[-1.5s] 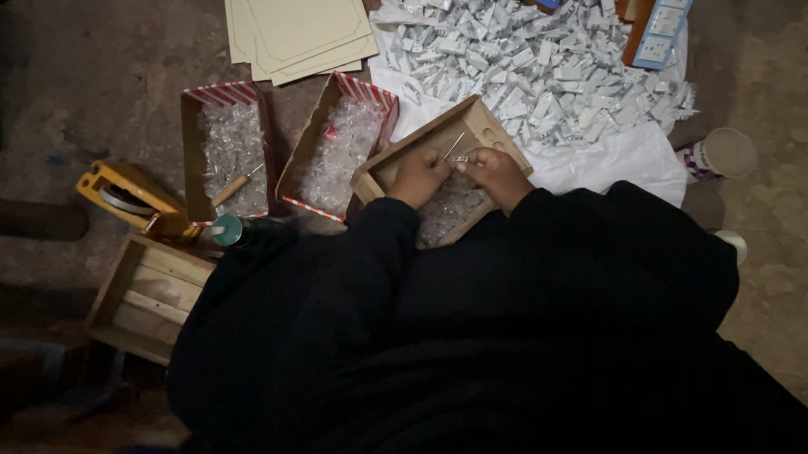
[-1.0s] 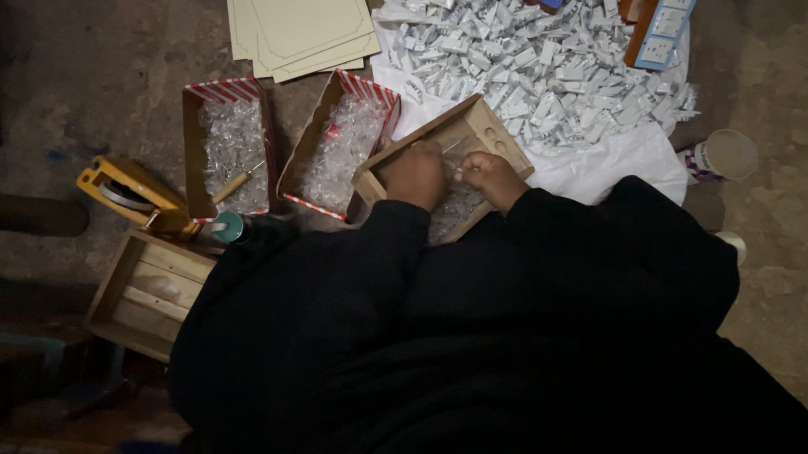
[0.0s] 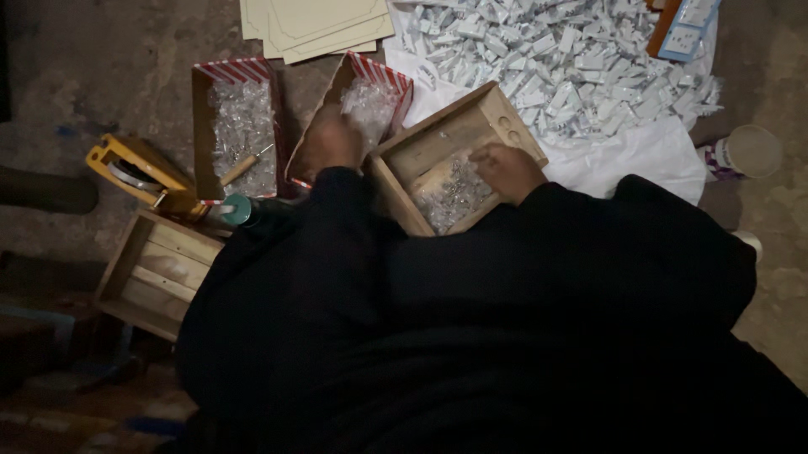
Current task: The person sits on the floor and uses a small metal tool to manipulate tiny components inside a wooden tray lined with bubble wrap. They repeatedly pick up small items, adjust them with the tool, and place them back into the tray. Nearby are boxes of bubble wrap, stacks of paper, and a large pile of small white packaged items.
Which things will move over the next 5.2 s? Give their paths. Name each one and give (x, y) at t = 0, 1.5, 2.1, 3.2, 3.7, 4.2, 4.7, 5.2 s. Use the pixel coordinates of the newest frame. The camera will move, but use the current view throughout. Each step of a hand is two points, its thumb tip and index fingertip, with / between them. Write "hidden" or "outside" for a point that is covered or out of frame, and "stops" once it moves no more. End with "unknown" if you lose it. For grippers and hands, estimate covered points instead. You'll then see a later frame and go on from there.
small metal screwdriver: hidden (423, 135) (449, 149) (446, 139) (455, 150) (463, 151) (461, 156) (461, 158)
left hand: (348, 122)/(343, 117) (428, 143)/(417, 136) (454, 160)/(455, 155) (451, 146)/(450, 151) (460, 156)/(457, 159) (459, 159)/(459, 152) (455, 162)/(453, 161) (461, 157)/(456, 157)
right hand: (475, 168)/(473, 160) (477, 195)/(467, 183) (476, 155)/(471, 152) (466, 161)/(468, 162) (469, 159)/(468, 161) (494, 129)/(489, 132) (481, 146)/(479, 142) (466, 154)/(466, 158)

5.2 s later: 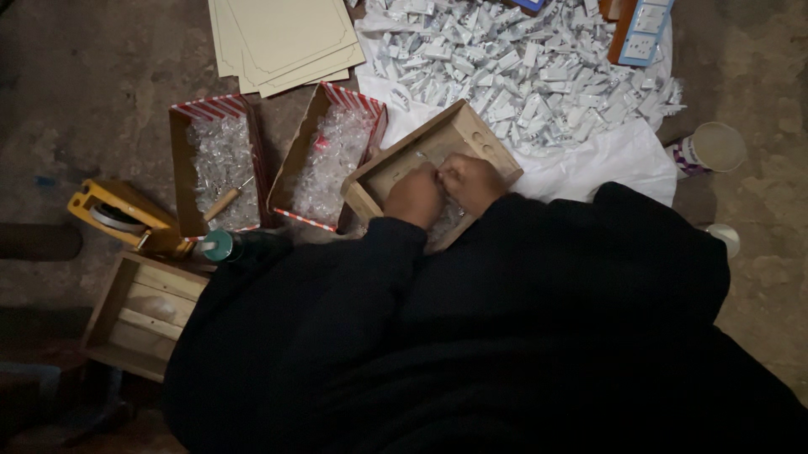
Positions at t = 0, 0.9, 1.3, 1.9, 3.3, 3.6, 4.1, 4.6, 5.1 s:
small metal screwdriver: (438, 178) (434, 174) (433, 172) (426, 163) (433, 174) stops
left hand: (437, 177)/(434, 177) (392, 159)/(386, 156) (434, 181)/(429, 177) (432, 170)/(428, 178) (435, 183)/(427, 179) (429, 181)/(424, 175) (434, 180)/(433, 177) stops
right hand: (443, 173)/(444, 176) (436, 196)/(434, 202) (447, 189)/(448, 189) (444, 175)/(445, 177) (449, 184)/(451, 185) (453, 186)/(456, 185) (449, 179)/(452, 180) (448, 181)/(451, 181) (446, 185)/(445, 182)

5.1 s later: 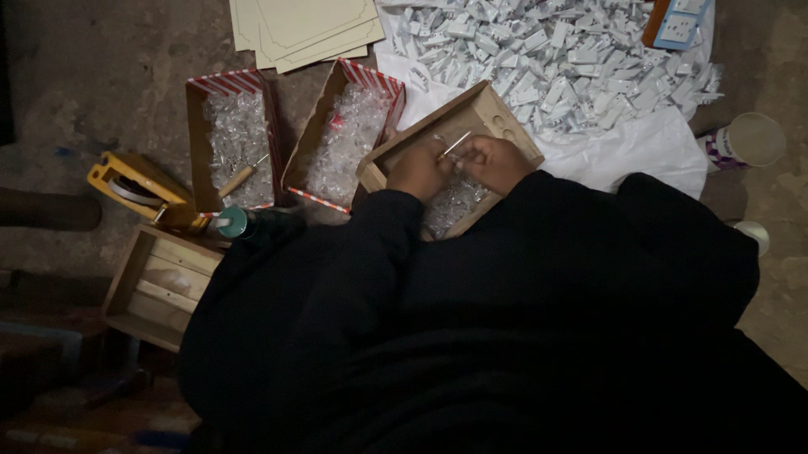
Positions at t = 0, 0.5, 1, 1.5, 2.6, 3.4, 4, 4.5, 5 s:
left hand: (450, 163)/(448, 160) (336, 121)/(330, 119) (319, 145)/(316, 142) (453, 171)/(447, 162) (459, 162)/(455, 164) (457, 158)/(455, 151) (452, 165)/(456, 158) (454, 153)/(450, 153) (442, 162)/(428, 150)
right hand: (460, 166)/(458, 163) (475, 162)/(473, 156) (475, 193)/(480, 188) (469, 168)/(469, 169) (464, 164)/(468, 169) (481, 135)/(480, 145) (474, 141)/(471, 138) (469, 140)/(468, 134) (457, 158)/(457, 167)

